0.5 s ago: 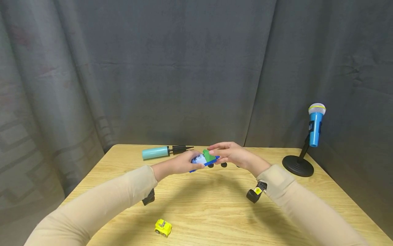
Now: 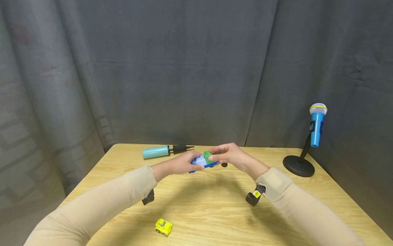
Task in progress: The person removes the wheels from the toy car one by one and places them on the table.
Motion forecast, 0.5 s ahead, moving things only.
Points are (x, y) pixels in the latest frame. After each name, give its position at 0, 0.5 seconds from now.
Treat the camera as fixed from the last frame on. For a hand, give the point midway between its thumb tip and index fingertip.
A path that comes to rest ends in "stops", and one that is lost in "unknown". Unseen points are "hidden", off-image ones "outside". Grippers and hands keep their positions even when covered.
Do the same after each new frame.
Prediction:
left hand: (207, 164) (195, 161)

